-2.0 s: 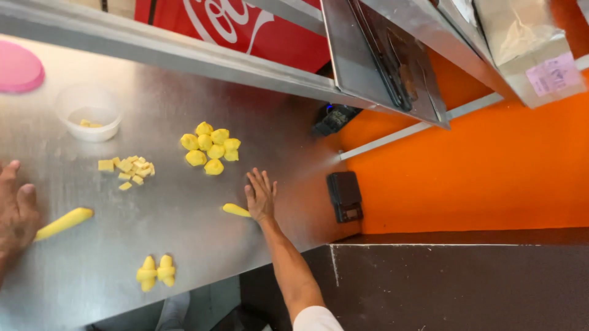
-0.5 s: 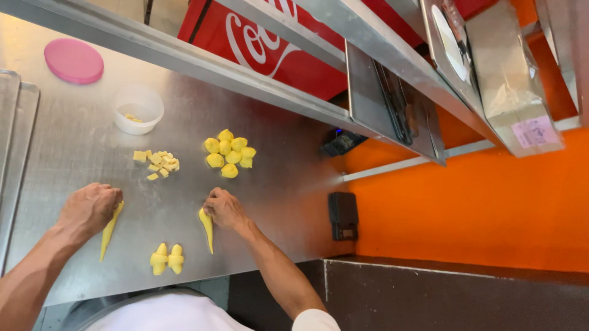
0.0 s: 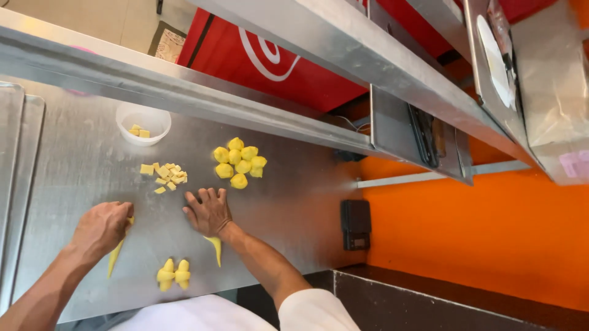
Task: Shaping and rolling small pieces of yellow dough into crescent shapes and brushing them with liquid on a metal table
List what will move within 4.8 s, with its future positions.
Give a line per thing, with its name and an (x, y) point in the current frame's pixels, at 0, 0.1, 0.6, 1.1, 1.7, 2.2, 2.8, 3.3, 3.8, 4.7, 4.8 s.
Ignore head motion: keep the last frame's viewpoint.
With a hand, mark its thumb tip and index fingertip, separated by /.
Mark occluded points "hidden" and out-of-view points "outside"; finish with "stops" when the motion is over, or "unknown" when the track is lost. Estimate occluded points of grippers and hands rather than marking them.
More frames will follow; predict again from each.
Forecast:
yellow dough piece: (118, 248) (115, 245) (115, 237) (124, 246) (126, 261) (116, 258) (116, 258) (128, 251) (127, 231) (130, 246) (133, 250)
yellow dough piece: (215, 246) (214, 248) (213, 237) (218, 239) (223, 260) (217, 244) (217, 244) (222, 249) (214, 244) (226, 247) (228, 249)
left hand: (123, 223)/(122, 221) (117, 222)/(119, 219) (155, 206)/(142, 188) (117, 272)/(97, 268) (127, 286)/(122, 277) (141, 306)/(126, 306) (142, 200)/(146, 192) (123, 228)/(124, 223) (125, 234)/(129, 226) (162, 193)/(149, 202) (163, 193)/(148, 204)
right hand: (186, 207)/(189, 197) (184, 210)/(187, 200) (184, 205)/(187, 189) (220, 267)/(228, 264) (213, 282)/(232, 285) (175, 207)/(180, 195) (205, 209)/(206, 204) (227, 228)/(220, 229) (221, 236)/(213, 236) (195, 211)/(206, 214) (198, 211)/(209, 215)

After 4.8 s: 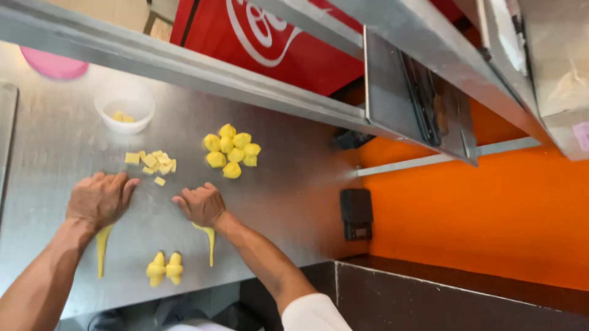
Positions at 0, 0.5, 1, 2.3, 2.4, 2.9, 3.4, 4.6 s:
yellow dough piece: (102, 241) (94, 238) (93, 236) (93, 236) (93, 236) (85, 232) (92, 240) (89, 237)
yellow dough piece: (209, 238) (202, 238) (199, 227) (206, 264) (203, 270) stops
left hand: (135, 179)/(119, 192) (122, 177)/(118, 189) (205, 252)/(203, 240) (179, 283)/(177, 273) (140, 262)/(142, 252) (99, 178)/(101, 183) (123, 180)/(107, 192) (87, 223)/(91, 209)
right hand: (175, 198)/(188, 203) (174, 200)/(187, 203) (200, 220)/(207, 204) (206, 292)/(214, 272) (207, 306)/(212, 281) (58, 316)/(70, 287) (79, 322)/(88, 297) outside/(79, 299)

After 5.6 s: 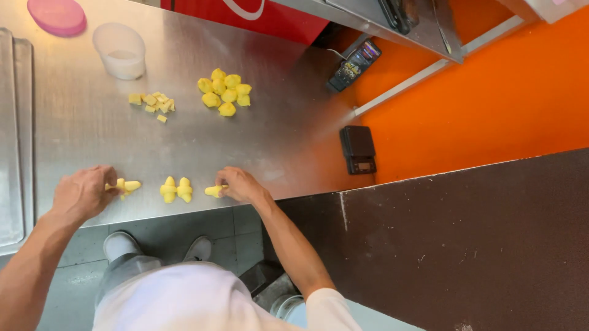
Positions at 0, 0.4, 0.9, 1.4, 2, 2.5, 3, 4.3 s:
yellow dough piece: (124, 186) (130, 204) (142, 186) (146, 191) (152, 183) (2, 209) outside hidden
yellow dough piece: (215, 190) (218, 196) (201, 183) (193, 189) (197, 185) (61, 217) outside hidden
rolled yellow dough crescent: (168, 189) (168, 189) (168, 189) (168, 189) (168, 182) (13, 213) outside hidden
rolled yellow dough crescent: (185, 189) (185, 189) (185, 189) (185, 189) (183, 187) (37, 219) outside outside
left hand: (121, 189)/(110, 189) (123, 215)/(118, 205) (139, 190)/(137, 181) (145, 193)/(143, 188) (175, 203)/(175, 183) (35, 233)/(31, 216) outside outside
right hand: (220, 195)/(219, 187) (215, 204)/(222, 195) (201, 182)/(204, 178) (191, 187)/(197, 185) (189, 202)/(189, 178) (41, 238)/(40, 208) outside outside

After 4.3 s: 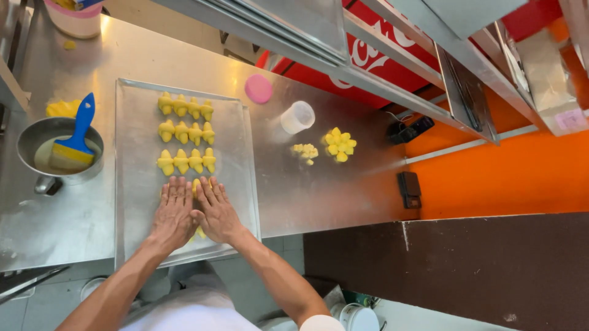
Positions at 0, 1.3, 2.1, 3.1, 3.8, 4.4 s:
left hand: (200, 217)/(188, 185) (193, 158)/(188, 130) (185, 117)/(189, 91) (154, 88)/(143, 55) (229, 216)/(221, 192) (197, 210)/(177, 183)
right hand: (191, 213)/(196, 186) (191, 147)/(195, 129) (189, 108)/(193, 86) (173, 108)/(176, 87) (187, 146)/(192, 123) (189, 169)/(186, 163)

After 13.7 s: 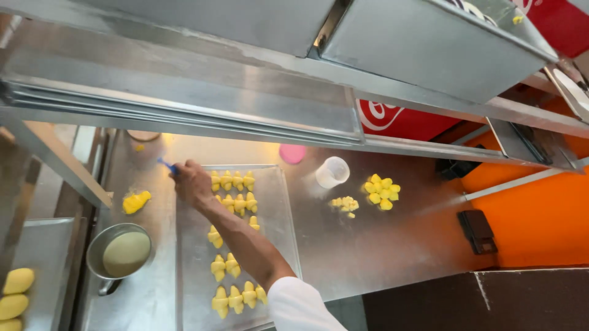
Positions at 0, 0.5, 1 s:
blue pastry brush: (171, 168) (239, 187) (131, 240)
right hand: (177, 174)/(177, 170) (235, 195)/(239, 188) (124, 250)/(130, 242)

